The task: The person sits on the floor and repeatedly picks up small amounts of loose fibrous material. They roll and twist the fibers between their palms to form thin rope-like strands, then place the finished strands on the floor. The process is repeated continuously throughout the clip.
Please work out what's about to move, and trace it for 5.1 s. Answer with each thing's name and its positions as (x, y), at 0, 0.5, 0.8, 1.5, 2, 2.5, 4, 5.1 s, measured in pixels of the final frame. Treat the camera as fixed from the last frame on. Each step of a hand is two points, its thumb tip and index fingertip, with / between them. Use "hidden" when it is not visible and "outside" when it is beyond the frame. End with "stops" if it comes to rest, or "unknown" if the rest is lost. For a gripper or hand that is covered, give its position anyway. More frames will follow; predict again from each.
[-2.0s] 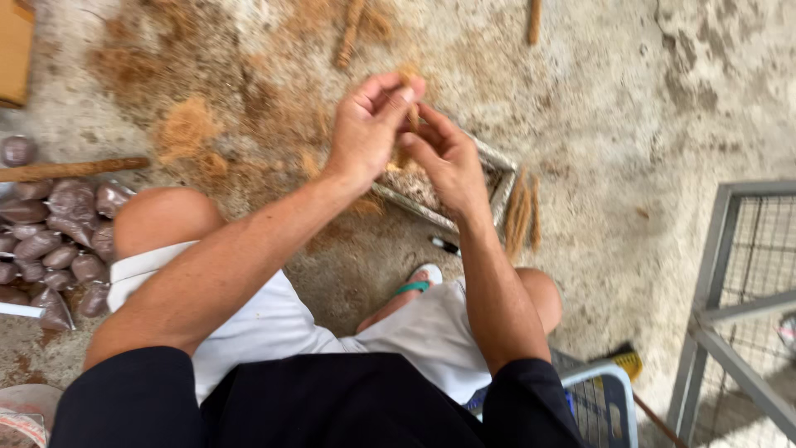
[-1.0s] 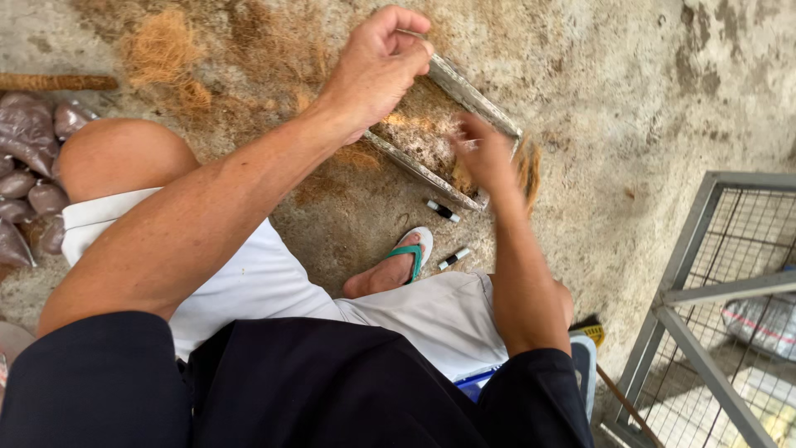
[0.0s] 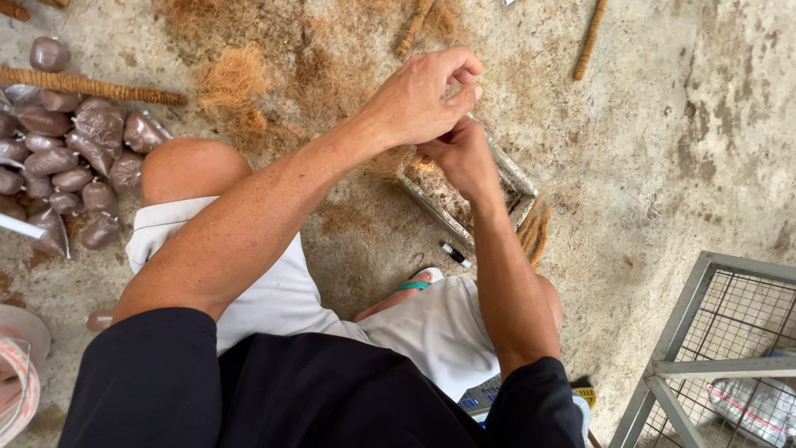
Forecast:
tuft of brown coconut fiber: (398, 159) (502, 120) (513, 107) (561, 128) (568, 127) (554, 125) (590, 133) (604, 134)
left hand: (474, 95)/(476, 81) (463, 147)/(497, 76) (466, 126)/(486, 101) (486, 159)/(500, 102) (497, 145)/(511, 110) (486, 131)/(487, 109) (486, 154)/(495, 116) (473, 156)/(497, 117)
right hand: (418, 142)/(417, 134) (538, 116)/(544, 97) (512, 139)/(583, 81) (585, 121)/(591, 108) (534, 124)/(549, 105) (517, 128)/(538, 106) (565, 124)/(590, 111) (603, 122)/(623, 115)

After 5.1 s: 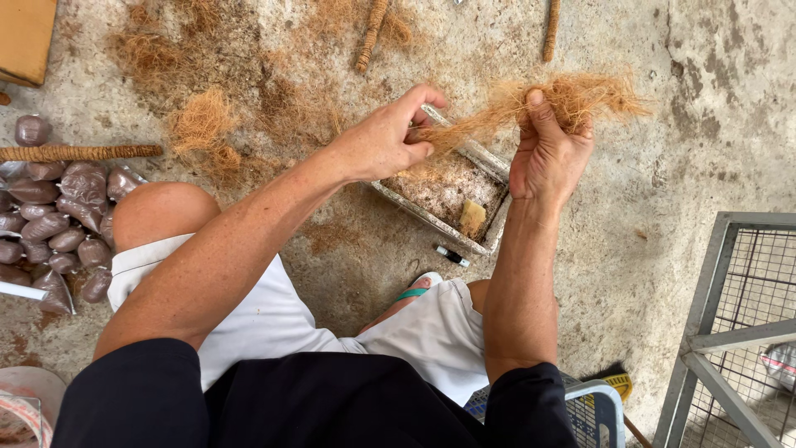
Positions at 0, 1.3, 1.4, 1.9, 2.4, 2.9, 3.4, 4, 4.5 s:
tuft of brown coconut fiber: (529, 107) (450, 76) (466, 88) (433, 125) (412, 148) (467, 133) (421, 85) (430, 86) (425, 129)
left hand: (426, 153)/(441, 112) (422, 116)/(426, 74) (420, 131)/(433, 90) (407, 82)/(439, 56) (445, 134)/(449, 70) (457, 150)/(472, 121) (422, 87)/(424, 68) (426, 104)/(433, 85) (404, 75)/(413, 44)
right hand: (540, 97)/(558, 87) (476, 117)/(521, 62) (475, 114)/(518, 69) (456, 130)/(440, 95) (490, 146)/(460, 90) (515, 133)/(508, 73) (483, 102)/(486, 81) (476, 97)/(512, 56) (450, 119)/(446, 88)

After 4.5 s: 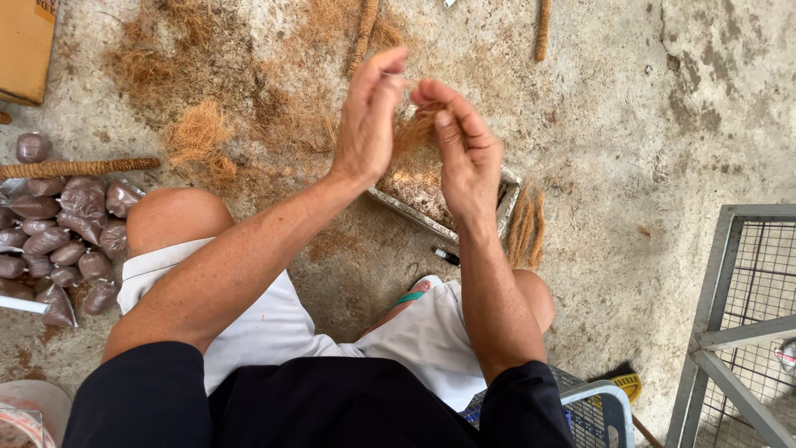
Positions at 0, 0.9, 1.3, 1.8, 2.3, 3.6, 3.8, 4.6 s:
tuft of brown coconut fiber: (415, 132) (371, 185) (406, 177) (403, 173) (415, 129) (471, 176) (454, 145) (410, 117)
left hand: (393, 81)/(402, 50) (445, 185)/(452, 116) (452, 191)/(469, 154) (424, 106)/(442, 97) (370, 66)/(384, 53) (457, 193)/(471, 167) (449, 159)/(460, 147) (391, 90)/(405, 50)
right hand: (440, 121)/(434, 92) (502, 147)/(482, 89) (529, 145)/(526, 94) (429, 125)/(432, 101) (425, 120)/(426, 107) (546, 143)/(539, 97) (506, 117)/(484, 89) (426, 146)/(397, 114)

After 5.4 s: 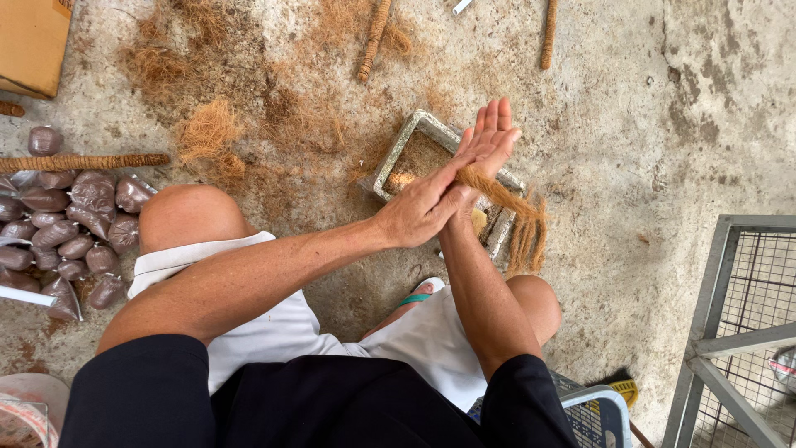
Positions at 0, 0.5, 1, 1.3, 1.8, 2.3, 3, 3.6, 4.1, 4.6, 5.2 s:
tuft of brown coconut fiber: (488, 187) (469, 116) (420, 128) (459, 157) (480, 173) (436, 102) (498, 132) (512, 166) (474, 77) (426, 88) (509, 134)
left hand: (466, 189)/(476, 150) (444, 134)/(450, 121) (404, 92)/(413, 42) (453, 177)/(467, 117) (463, 190)/(481, 161) (438, 98)/(445, 76) (449, 132)/(453, 85) (465, 180)/(481, 151) (444, 121)/(451, 105) (397, 66)/(407, 30) (465, 181)/(474, 140)
right hand: (519, 135)/(504, 100) (481, 122)/(483, 92) (434, 143)/(417, 101) (511, 153)/(498, 94) (561, 141)/(548, 89) (428, 127)/(436, 103) (495, 144)/(461, 104) (545, 142)/(534, 96) (446, 124)/(453, 100) (414, 138)/(406, 111) (529, 143)/(514, 98)

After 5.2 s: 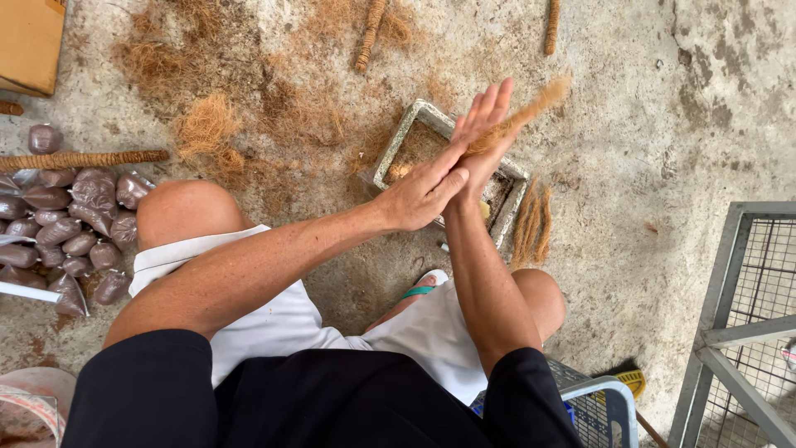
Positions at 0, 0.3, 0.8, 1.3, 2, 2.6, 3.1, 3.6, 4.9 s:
tuft of brown coconut fiber: (510, 123) (467, 84) (440, 72) (480, 156) (447, 109) (422, 52) (376, 119) (473, 104) (487, 87)
left hand: (465, 172)/(474, 130) (457, 141)/(465, 137) (419, 67)/(430, 41) (433, 110)/(434, 79) (455, 167)/(449, 137) (427, 98)/(438, 85) (416, 97)/(410, 57) (441, 141)/(439, 100) (434, 141)/(440, 119)
right hand: (531, 131)/(515, 86) (501, 105)/(488, 78) (422, 114)/(417, 106) (473, 133)/(423, 114) (499, 124)/(491, 94) (416, 119)/(422, 93) (418, 124)/(405, 103) (471, 132)/(455, 95) (491, 98)/(489, 87)

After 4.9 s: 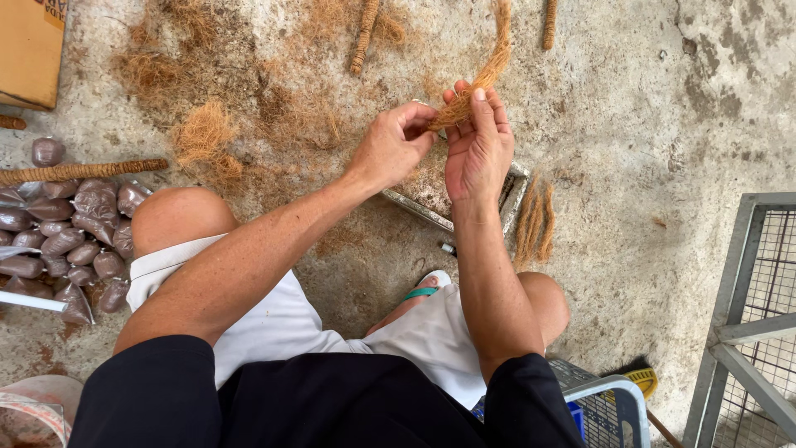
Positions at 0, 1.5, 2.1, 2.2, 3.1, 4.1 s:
tuft of brown coconut fiber: (479, 85) (469, 84) (404, 113) (426, 118) (449, 92) (476, 159)
left hand: (429, 140)/(434, 119) (445, 134)/(452, 120) (385, 61)/(417, 30) (401, 88)/(423, 46) (437, 116)/(441, 106) (454, 157)/(472, 141)
right hand: (482, 96)/(481, 85) (516, 99)/(485, 73) (440, 137)/(417, 88) (462, 137)/(420, 94) (452, 98)/(461, 68) (561, 126)/(545, 66)

